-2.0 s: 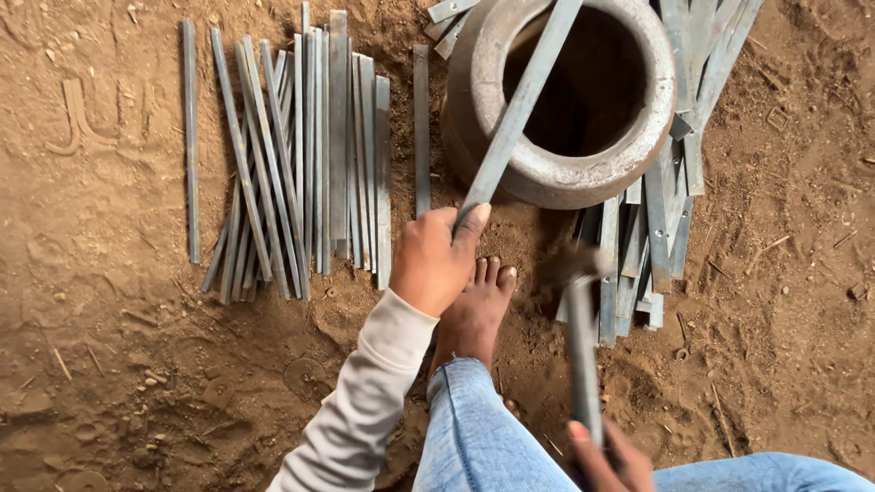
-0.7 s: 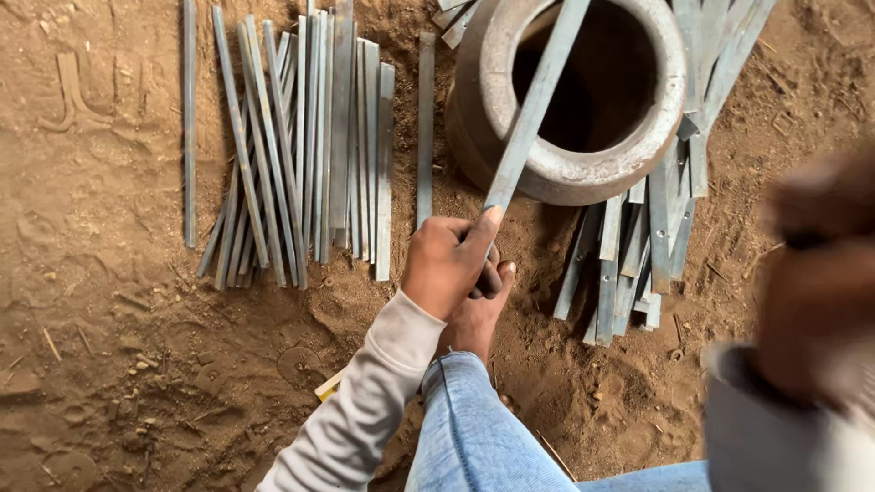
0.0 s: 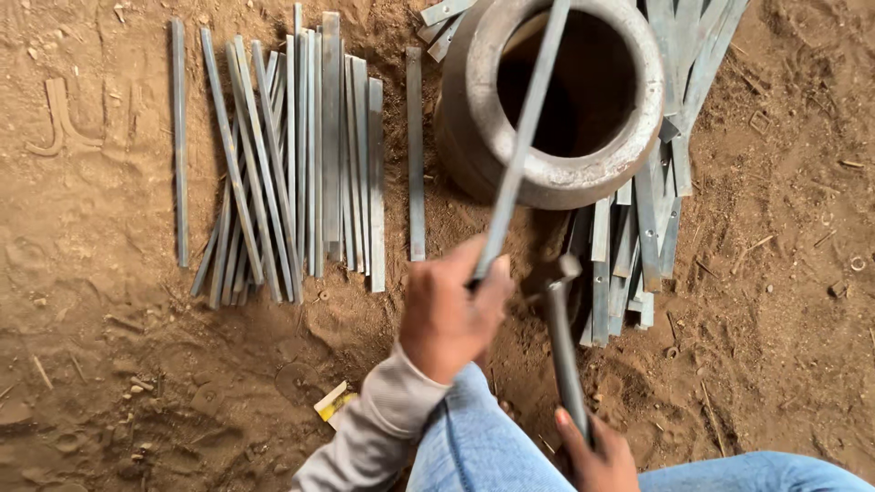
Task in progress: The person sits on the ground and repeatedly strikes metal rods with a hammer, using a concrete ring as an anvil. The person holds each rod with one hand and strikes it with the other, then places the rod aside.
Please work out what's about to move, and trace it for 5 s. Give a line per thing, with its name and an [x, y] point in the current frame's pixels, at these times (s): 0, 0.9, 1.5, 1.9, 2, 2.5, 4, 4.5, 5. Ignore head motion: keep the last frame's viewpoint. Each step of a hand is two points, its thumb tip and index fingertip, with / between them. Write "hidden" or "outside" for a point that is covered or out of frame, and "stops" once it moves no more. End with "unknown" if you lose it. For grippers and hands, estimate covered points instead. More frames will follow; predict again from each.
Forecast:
flat grey metal strip: [526, 134] [539, 127] [556, 113] [543, 121] [550, 121] [507, 109] [528, 109] [511, 105] [547, 134]
metal-handled hammer: [565, 348] [792, 346] [645, 172] [807, 303] [782, 150] [618, 335] [807, 336] [796, 143] [556, 392]
left hand: [504, 255]/[503, 247] [521, 245]/[516, 276] [521, 222]/[523, 267] [503, 236]/[510, 295] [505, 237]/[510, 295] [480, 229]/[457, 235] [489, 221]/[472, 241] [492, 214]/[473, 230] [536, 231]/[594, 287]
right hand: [557, 410]/[563, 424] [696, 397]/[667, 380] [586, 301]/[587, 315] [696, 327]/[685, 326] [659, 251]/[653, 250] [578, 410]/[585, 414] [725, 430]/[676, 433] [674, 256]/[671, 261] [542, 410]/[549, 423]

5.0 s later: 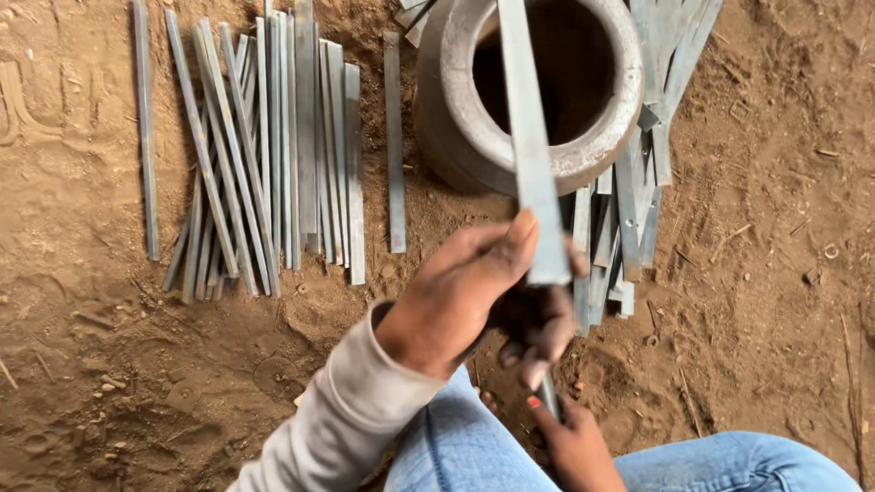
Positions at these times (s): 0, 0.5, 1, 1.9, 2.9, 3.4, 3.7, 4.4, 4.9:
flat grey metal strip: [528, 130] [520, 71] [559, 144] [553, 141] [620, 77] [543, 86] [530, 91] [528, 89] [549, 109]
metal-handled hammer: [544, 385] [546, 356] [551, 351] [554, 369] [546, 364] [602, 325] [801, 314] [638, 121] [560, 358]
left hand: [518, 228]/[577, 283] [497, 152]/[498, 185] [501, 236]/[491, 186] [557, 257]/[562, 279] [618, 112]/[645, 214] [520, 160]/[514, 221] [506, 152]/[509, 212] [500, 175]/[501, 225] [560, 211]/[548, 186]
right hand: [531, 403]/[539, 416] [542, 394]/[547, 404] [544, 390]/[551, 402] [543, 386]/[552, 397] [536, 388]/[543, 398] [581, 411]/[580, 405] [755, 337]/[714, 297] [601, 209]/[596, 208] [541, 379]/[548, 397]

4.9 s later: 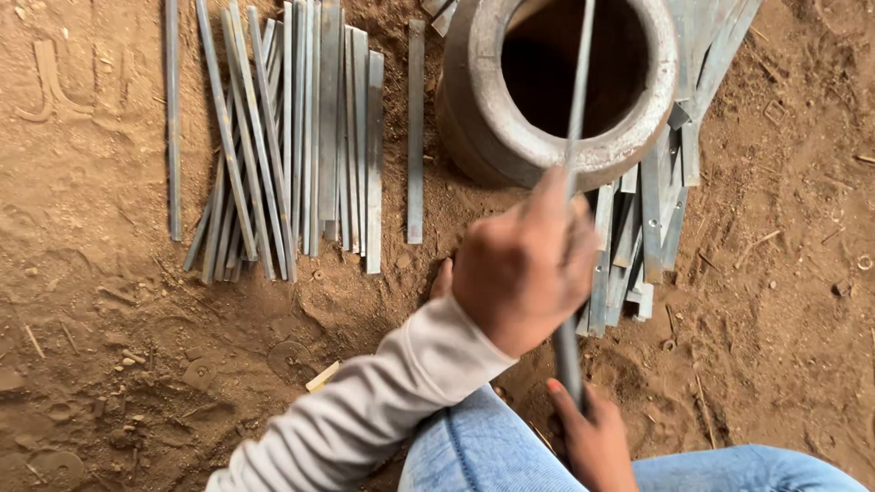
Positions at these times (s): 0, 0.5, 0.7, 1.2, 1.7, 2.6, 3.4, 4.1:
flat grey metal strip: [578, 102] [666, 33] [652, 41] [648, 42] [688, 39] [560, 80] [682, 62] [547, 106]
metal-handled hammer: [567, 358] [558, 365] [557, 363] [552, 359] [553, 353] [797, 144] [555, 363] [703, 118]
left hand: [584, 212]/[572, 184] [735, 122]/[680, 72] [736, 136]/[680, 94] [648, 151]/[696, 75] [719, 147]/[744, 106] [503, 173]/[491, 203] [680, 74]/[696, 194] [502, 221]/[494, 260]
right hand: [546, 379]/[553, 397] [544, 375]/[552, 390] [543, 376]/[552, 390] [540, 374]/[547, 386] [543, 375]/[548, 389] [686, 232]/[681, 237] [540, 379]/[546, 394] [624, 203]/[626, 210]

